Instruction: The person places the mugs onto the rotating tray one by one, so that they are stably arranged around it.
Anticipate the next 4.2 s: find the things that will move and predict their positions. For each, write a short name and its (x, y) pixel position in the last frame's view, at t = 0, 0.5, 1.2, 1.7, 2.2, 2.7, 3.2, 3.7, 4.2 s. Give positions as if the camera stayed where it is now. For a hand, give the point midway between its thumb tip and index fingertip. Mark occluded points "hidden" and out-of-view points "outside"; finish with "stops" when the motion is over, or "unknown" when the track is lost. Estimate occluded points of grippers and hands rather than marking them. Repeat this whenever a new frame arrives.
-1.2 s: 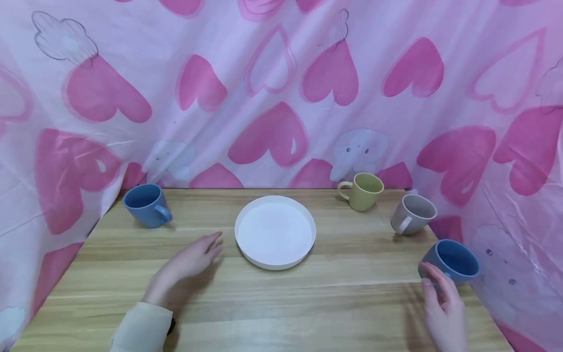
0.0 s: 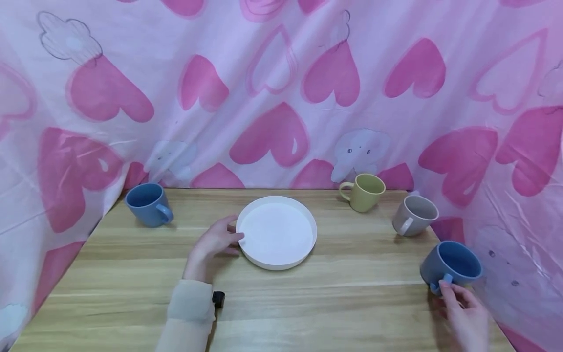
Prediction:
blue mug: (451, 266) (449, 266) (452, 270) (432, 257) (403, 222) (345, 203) (314, 198) (299, 197) (286, 194)
right hand: (446, 281) (434, 281) (453, 298) (456, 288) (428, 251) (375, 220) (341, 210) (325, 206) (310, 201)

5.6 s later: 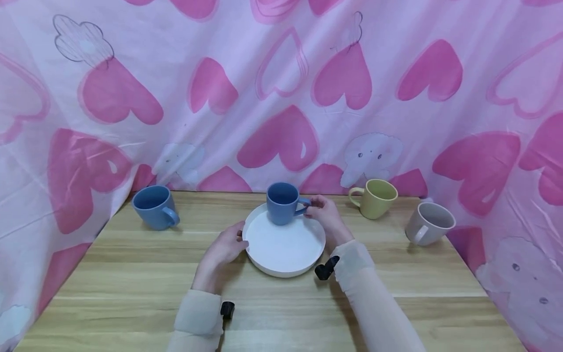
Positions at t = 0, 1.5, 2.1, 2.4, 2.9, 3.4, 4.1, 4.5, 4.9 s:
right hand: (306, 206) (346, 221) (402, 224) (436, 231) (434, 237) (424, 240) (411, 235) (414, 235) (421, 235)

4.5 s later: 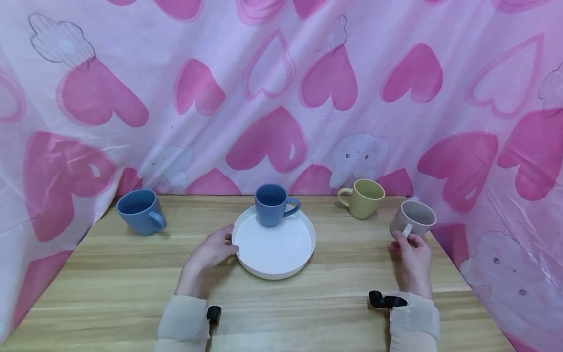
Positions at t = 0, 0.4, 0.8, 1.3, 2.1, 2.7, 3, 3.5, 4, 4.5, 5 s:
grey mug: (413, 220) (414, 220) (413, 221) (408, 217) (403, 208) (398, 201) (392, 200) (365, 197) (349, 199) (336, 201) (326, 209)
right hand: (400, 233) (408, 233) (413, 238) (413, 236) (410, 229) (408, 223) (403, 221) (382, 215) (367, 215) (349, 219) (339, 227)

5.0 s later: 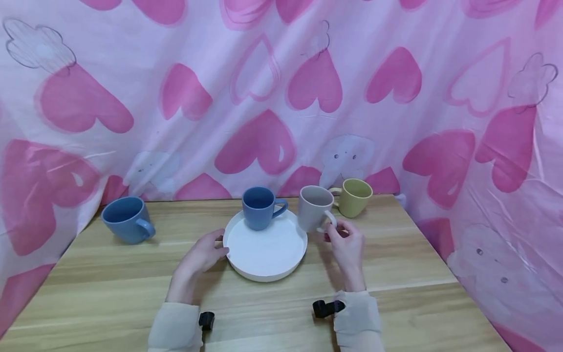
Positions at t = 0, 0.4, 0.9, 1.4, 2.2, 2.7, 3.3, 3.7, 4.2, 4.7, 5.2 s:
grey mug: (315, 208) (311, 208) (303, 209) (300, 211) (290, 213) stops
right hand: (329, 226) (328, 226) (321, 227) (316, 228) (304, 231) (303, 232) (299, 235) (294, 240) (292, 242) (304, 237) (311, 236)

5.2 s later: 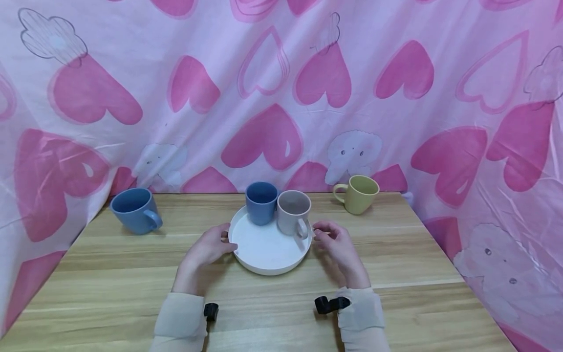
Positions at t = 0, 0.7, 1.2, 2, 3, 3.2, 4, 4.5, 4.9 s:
blue mug: (261, 203) (261, 203) (261, 203) (256, 205) (253, 207) (253, 207) (251, 209) (250, 211) (248, 213)
grey mug: (294, 212) (294, 212) (294, 212) (290, 208) (287, 207) (287, 207) (285, 206) (283, 205) (280, 204)
right hand: (316, 231) (323, 228) (333, 226) (340, 203) (339, 191) (337, 189) stops

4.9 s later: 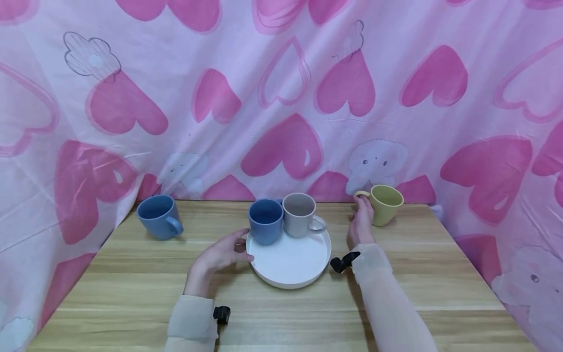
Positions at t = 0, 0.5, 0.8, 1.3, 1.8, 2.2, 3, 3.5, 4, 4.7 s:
yellow-green mug: (385, 204) (385, 204) (386, 206) (387, 207) (392, 209) (391, 211) (401, 216) (397, 210) (359, 209) (317, 224)
right hand: (358, 195) (359, 196) (361, 198) (360, 206) (373, 218) (379, 225) (397, 224) (390, 221) (359, 231) (333, 240)

